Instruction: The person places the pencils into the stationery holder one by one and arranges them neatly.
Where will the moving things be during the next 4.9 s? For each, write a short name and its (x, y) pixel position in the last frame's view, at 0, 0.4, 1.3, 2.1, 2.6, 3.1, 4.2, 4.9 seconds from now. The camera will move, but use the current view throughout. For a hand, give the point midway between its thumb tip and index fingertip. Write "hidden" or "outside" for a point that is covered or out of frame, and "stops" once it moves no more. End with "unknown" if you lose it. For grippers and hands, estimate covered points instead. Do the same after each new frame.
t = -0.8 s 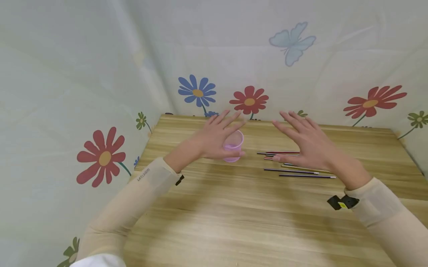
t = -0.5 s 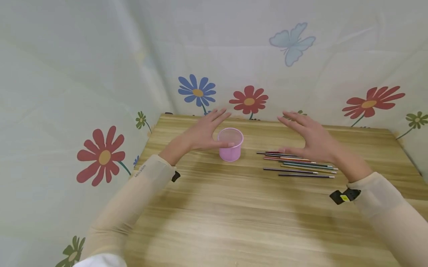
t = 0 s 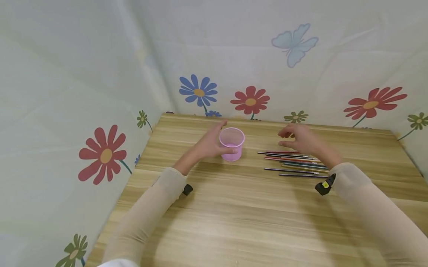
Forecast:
red striped pencil: (290, 153) (290, 153) (291, 152) (291, 153) (292, 153) (290, 141) (245, 119) (244, 109)
right hand: (273, 140) (268, 149) (267, 150) (267, 150) (269, 149) (269, 133) (237, 104) (241, 95)

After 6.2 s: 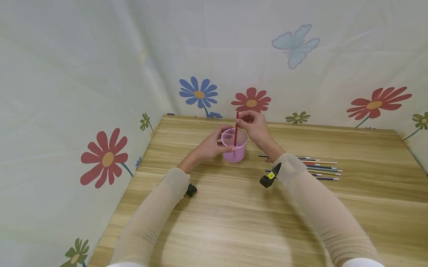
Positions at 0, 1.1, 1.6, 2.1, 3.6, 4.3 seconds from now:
right hand: (233, 120) (233, 121) (246, 125) (266, 139) (259, 156) (259, 156)

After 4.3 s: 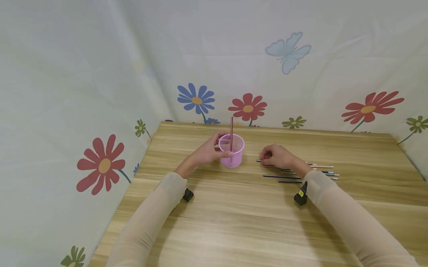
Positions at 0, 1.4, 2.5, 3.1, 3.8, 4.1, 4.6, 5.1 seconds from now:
black pencil: (283, 162) (284, 150) (255, 122) (245, 117) (239, 132) (237, 138) stops
right hand: (256, 160) (264, 142) (246, 108) (242, 101) (237, 116) (235, 122) stops

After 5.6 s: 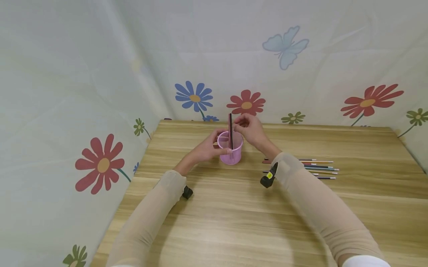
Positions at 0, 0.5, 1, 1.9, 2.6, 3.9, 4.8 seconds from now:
right hand: (230, 125) (242, 129) (262, 148) (266, 156) stops

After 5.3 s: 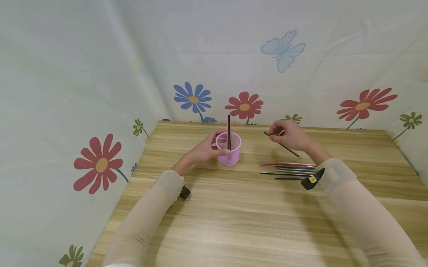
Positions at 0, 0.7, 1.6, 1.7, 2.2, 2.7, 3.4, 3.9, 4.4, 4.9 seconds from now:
black striped pencil: (282, 145) (254, 125) (236, 119) (236, 120) (235, 128) (234, 134) (232, 138) stops
right hand: (264, 136) (245, 114) (233, 107) (234, 108) (232, 114) (230, 119) (229, 124) (230, 123) (233, 126) (251, 138)

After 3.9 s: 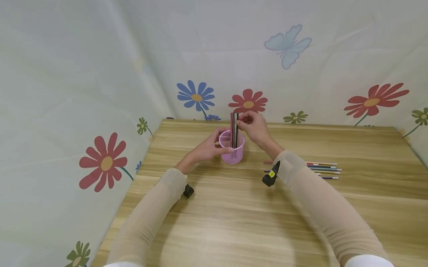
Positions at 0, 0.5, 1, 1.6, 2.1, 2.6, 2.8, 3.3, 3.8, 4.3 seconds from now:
yellow pencil: (310, 163) (310, 163) (310, 163) (310, 163) (309, 164) (308, 165) (308, 165) (308, 165) (307, 165) (302, 164)
right hand: (233, 121) (236, 125) (255, 136) (277, 155) (278, 159) (278, 160) (278, 160) (278, 160) (277, 160) (275, 155)

